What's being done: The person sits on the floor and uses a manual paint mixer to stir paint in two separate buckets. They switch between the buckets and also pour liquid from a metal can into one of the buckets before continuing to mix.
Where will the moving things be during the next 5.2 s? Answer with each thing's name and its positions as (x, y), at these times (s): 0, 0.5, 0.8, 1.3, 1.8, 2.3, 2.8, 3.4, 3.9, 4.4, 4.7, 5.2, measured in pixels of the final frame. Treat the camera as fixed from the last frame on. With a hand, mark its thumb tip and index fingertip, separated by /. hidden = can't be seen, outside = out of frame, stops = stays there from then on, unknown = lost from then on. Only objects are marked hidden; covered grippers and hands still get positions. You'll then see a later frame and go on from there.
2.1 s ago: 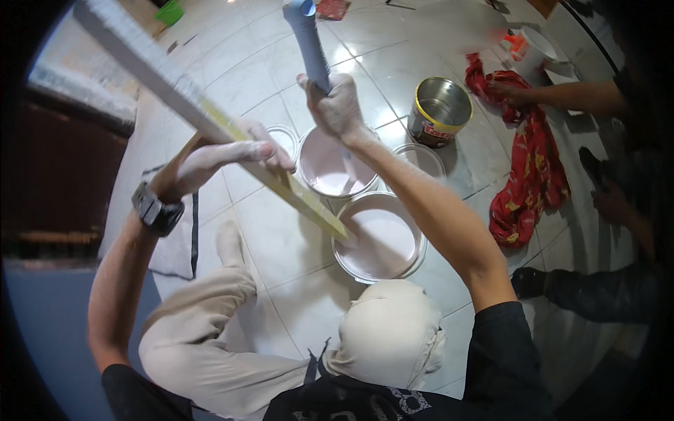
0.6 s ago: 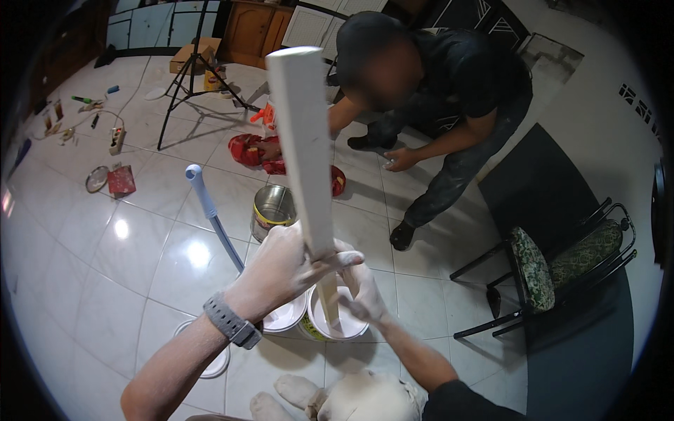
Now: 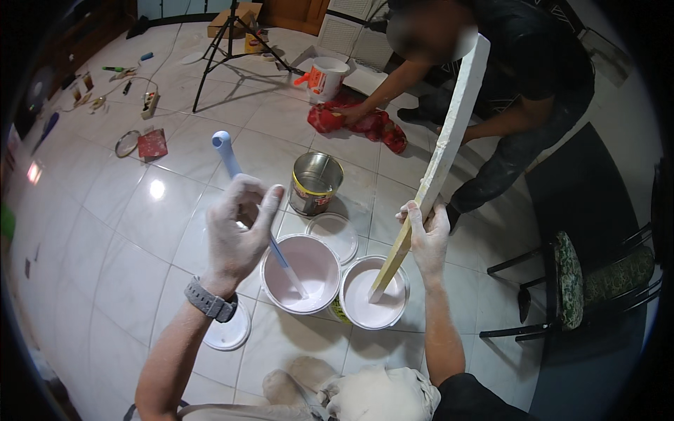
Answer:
blue-handled stirring rod: (263, 229) (263, 229) (263, 229) (263, 229) (385, 214) (401, 282) (406, 344) (365, 339) (354, 310) (367, 272) (361, 264) (374, 278)
long paint-coated wooden stick: (433, 181) (403, 176) (399, 169) (419, 166) stops
left hand: (276, 192)/(268, 200) (208, 192)/(204, 194) (209, 203)/(207, 204) (207, 216)/(204, 212) (216, 292)/(243, 283) (218, 249)/(259, 254) (263, 177)/(279, 200) (268, 233)/(289, 255) (253, 244)/(284, 254) (221, 267)/(232, 277) (209, 312)/(222, 321) (228, 288)/(245, 301)
right hand: (413, 203)/(415, 200) (390, 189)/(395, 191) (385, 183)/(390, 184) (272, 227)/(284, 198) (367, 219)/(366, 218) (462, 250)/(455, 245) (488, 329)/(481, 326) (398, 354)/(391, 346) (374, 303)/(369, 307) (373, 248)/(372, 270) (376, 243)/(365, 257) (387, 255)/(374, 269)

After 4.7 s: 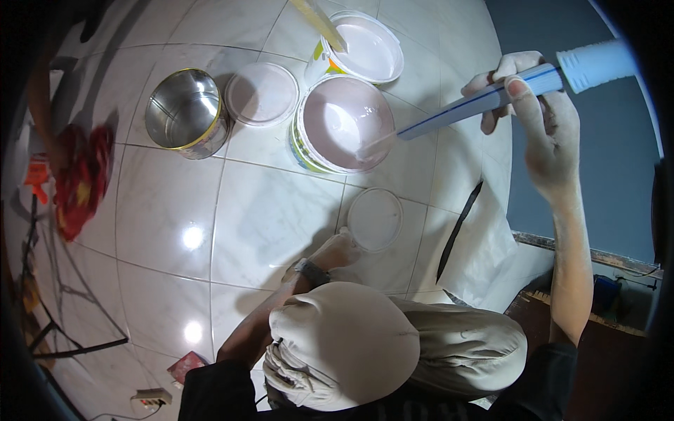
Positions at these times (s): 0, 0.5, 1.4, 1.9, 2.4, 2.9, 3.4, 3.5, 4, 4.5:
blue-handled stirring rod: (495, 97) (526, 97) (525, 117) (532, 161) (532, 163) (487, 153) (506, 140) (511, 139) (507, 141) (543, 161)
left hand: (357, 252)/(361, 236) (350, 239)/(360, 218) (354, 239)/(362, 146) (353, 115)/(348, 87) (363, 110)/(357, 77) (380, 118)/(373, 110) (383, 109)/(376, 100) (381, 108)/(373, 102) (367, 108)/(363, 97) (357, 113)/(371, 89)
right hand: (515, 76)/(487, 86) (539, 79)/(513, 89) (552, 119)/(536, 107) (556, 165)/(543, 156) (559, 171)/(546, 160) (569, 159)/(554, 147) (578, 148)/(558, 141) (581, 150)/(560, 144) (563, 150)/(548, 143) (575, 164)/(557, 156)

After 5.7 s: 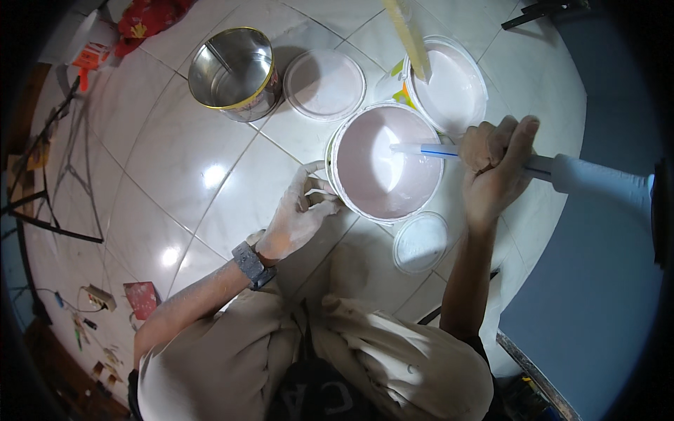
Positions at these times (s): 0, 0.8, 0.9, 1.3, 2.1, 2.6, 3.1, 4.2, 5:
blue-handled stirring rod: (511, 163) (496, 187) (498, 171) (508, 194) (521, 217) (513, 222) (499, 231) (501, 246) (505, 224)
left hand: (330, 202)/(328, 164) (318, 177)/(327, 171) (318, 176)/(327, 175) (327, 188)/(337, 193) (330, 221)/(345, 222) (330, 220)/(343, 224) (330, 220)/(343, 220) (329, 217)/(340, 223) (325, 216)/(334, 226)
right hand: (525, 120)/(498, 161) (504, 135)/(481, 192) (501, 115)/(477, 172) (496, 139)/(476, 196) (521, 167)/(496, 207) (497, 172)/(477, 214) (479, 171)/(461, 221) (486, 193)/(464, 236) (513, 177)/(485, 213)

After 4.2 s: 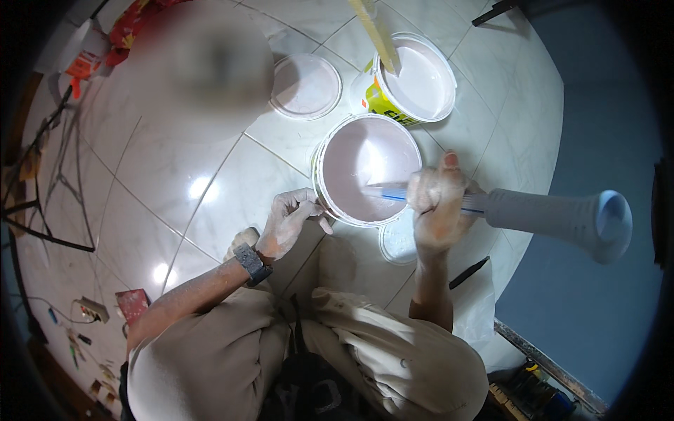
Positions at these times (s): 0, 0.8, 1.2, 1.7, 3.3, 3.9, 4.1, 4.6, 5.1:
blue-handled stirring rod: (476, 205) (479, 189) (481, 180) (488, 179) (489, 187) (489, 176) (479, 175) (476, 172) (467, 166)
left hand: (312, 207)/(324, 213) (308, 206)/(317, 214) (275, 152)/(302, 170) (329, 80)/(353, 111) (297, 169)/(311, 168) stops
right hand: (453, 156)/(440, 201) (480, 144)/(458, 181) (469, 138)/(450, 181) (474, 132)/(457, 175) (474, 143)/(459, 188) (481, 128)/(464, 169) (453, 133)/(450, 184) (447, 129)/(443, 179) (438, 118)/(429, 171)

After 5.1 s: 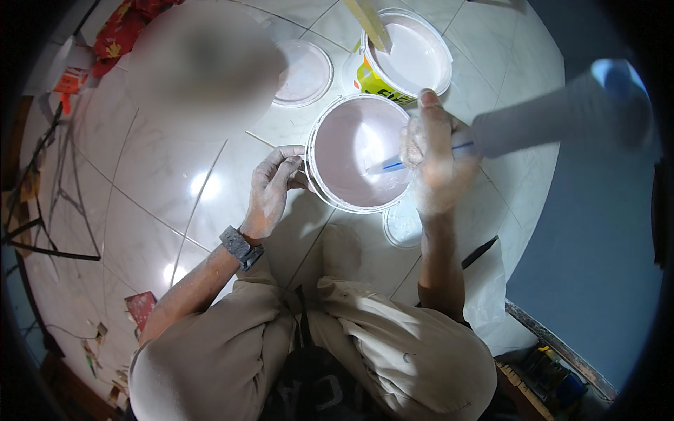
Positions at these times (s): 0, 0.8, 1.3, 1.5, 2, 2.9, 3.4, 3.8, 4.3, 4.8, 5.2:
blue-handled stirring rod: (469, 142) (500, 160) (492, 152) (481, 139) (488, 145) (478, 125) (500, 160) (497, 176) (480, 181) (486, 174) (503, 172)
right hand: (432, 91)/(427, 150) (479, 102)/(462, 148) (472, 100)/(456, 151) (449, 93)/(444, 154) (453, 96)/(452, 157) (438, 85)/(433, 128) (482, 111)/(471, 162) (490, 131)/(472, 172) (476, 130)/(451, 169) (471, 117)/(451, 159) (495, 123)/(474, 159)

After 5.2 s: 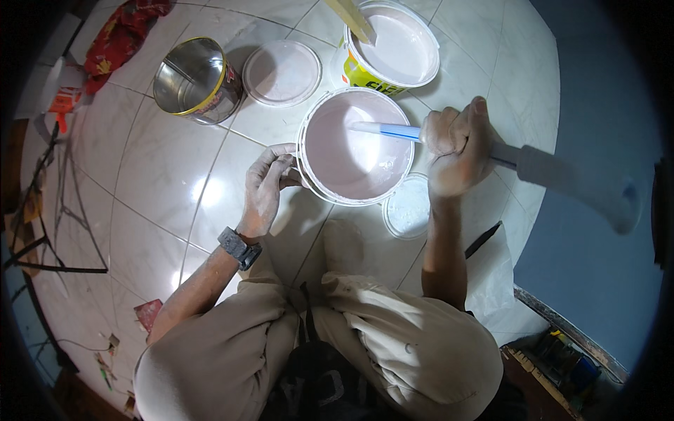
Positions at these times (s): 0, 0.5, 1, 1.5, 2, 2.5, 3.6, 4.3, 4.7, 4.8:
blue-handled stirring rod: (495, 154) (478, 175) (470, 214) (460, 222) (433, 226) (450, 191) (454, 200) (459, 192) (434, 204) (447, 194)
white plastic paint bucket: (355, 146) (357, 146) (356, 147) (345, 146) (325, 157) (325, 160) (326, 169) (323, 164) (311, 163) (327, 163)
left hand: (285, 155)/(300, 149) (305, 123)/(312, 118) (327, 110)/(322, 107) (305, 120)/(303, 106) (277, 141)/(271, 125) (279, 151)/(270, 130) (268, 156)/(264, 137) (262, 153)/(257, 136) (261, 154)/(255, 138) (266, 152)/(260, 136)
right hand: (482, 104)/(464, 142) (490, 151)/(469, 153) (519, 252)/(492, 214) (553, 287)/(519, 241) (436, 244)/(427, 204) (438, 202)/(442, 195) (408, 205)/(401, 192) (421, 190)/(409, 167) (404, 215)/(382, 197) (419, 197)/(397, 175)

